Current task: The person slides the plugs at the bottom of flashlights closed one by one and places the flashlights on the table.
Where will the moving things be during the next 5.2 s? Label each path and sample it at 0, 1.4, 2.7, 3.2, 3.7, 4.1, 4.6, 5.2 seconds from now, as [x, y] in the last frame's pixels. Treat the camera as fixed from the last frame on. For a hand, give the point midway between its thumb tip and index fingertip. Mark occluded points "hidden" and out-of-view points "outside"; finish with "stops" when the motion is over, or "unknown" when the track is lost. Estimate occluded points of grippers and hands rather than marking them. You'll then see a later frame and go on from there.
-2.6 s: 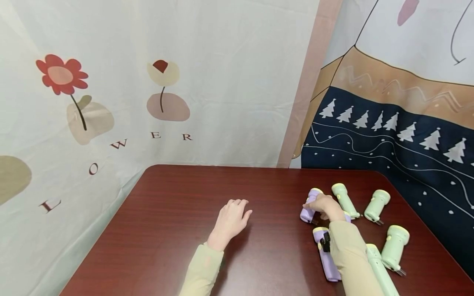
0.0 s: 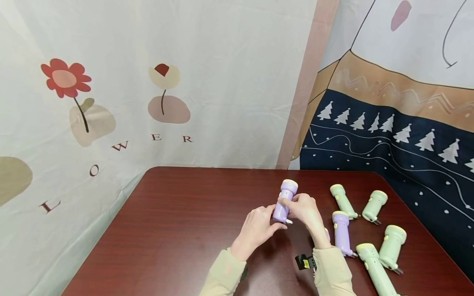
purple flashlight: [284, 201] [284, 202] [283, 202] [283, 204] [282, 205] [263, 196] [220, 195] [192, 215]
left hand: [275, 220] [274, 220] [271, 220] [269, 219] [268, 221] [249, 210] [183, 195] [164, 202]
right hand: [279, 203] [278, 204] [278, 205] [277, 206] [275, 206] [256, 197] [213, 195] [185, 218]

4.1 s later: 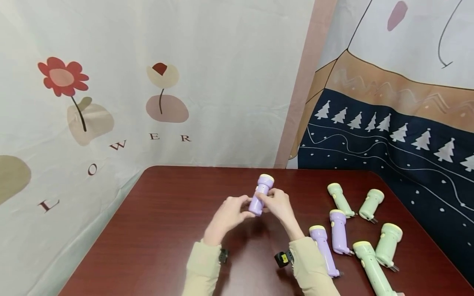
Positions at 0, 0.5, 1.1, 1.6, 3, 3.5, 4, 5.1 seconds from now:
purple flashlight: [261, 195] [219, 193] [191, 213] stops
purple flashlight: [324, 251] [324, 251] [324, 251] [324, 251] [324, 251] [324, 251] [321, 250] [313, 239]
left hand: [247, 209] [181, 194] [162, 201] [166, 204] [182, 217] stops
right hand: [253, 196] [211, 194] [183, 217] [185, 218] [288, 208] [318, 242] [315, 247] [307, 238]

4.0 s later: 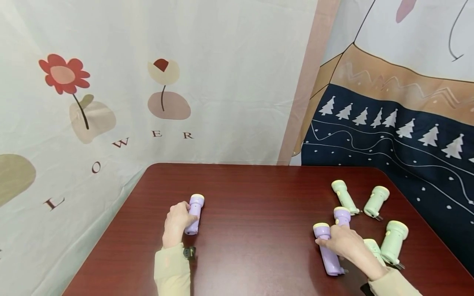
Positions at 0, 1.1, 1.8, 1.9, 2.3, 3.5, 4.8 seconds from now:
purple flashlight: [327, 249] [319, 238] [304, 217] [301, 214] [293, 209] [287, 201] [284, 203]
left hand: [185, 215] [186, 215] [187, 214] [187, 211] [198, 200] [273, 215] [277, 217]
right hand: [319, 245] [312, 236] [297, 216] [294, 213] [286, 209] [282, 196] [278, 198]

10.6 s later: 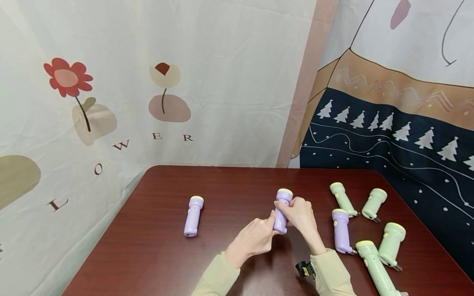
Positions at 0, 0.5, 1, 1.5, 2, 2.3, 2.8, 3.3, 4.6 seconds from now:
purple flashlight: [282, 211] [282, 212] [281, 212] [287, 215] [280, 219] [266, 219] [224, 219] [209, 219] [210, 217]
left hand: [270, 222] [270, 223] [263, 221] [193, 209] [185, 213] stops
right hand: [276, 209] [275, 210] [274, 209] [280, 212] [273, 218] [258, 217] [214, 217] [199, 215] [201, 213]

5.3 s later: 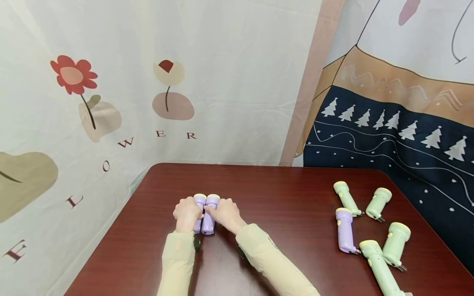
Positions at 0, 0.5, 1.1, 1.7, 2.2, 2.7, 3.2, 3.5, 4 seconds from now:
right hand: [205, 211] [224, 207] [284, 204] [325, 215] [338, 222] [337, 227] [337, 228] [337, 227] [333, 220]

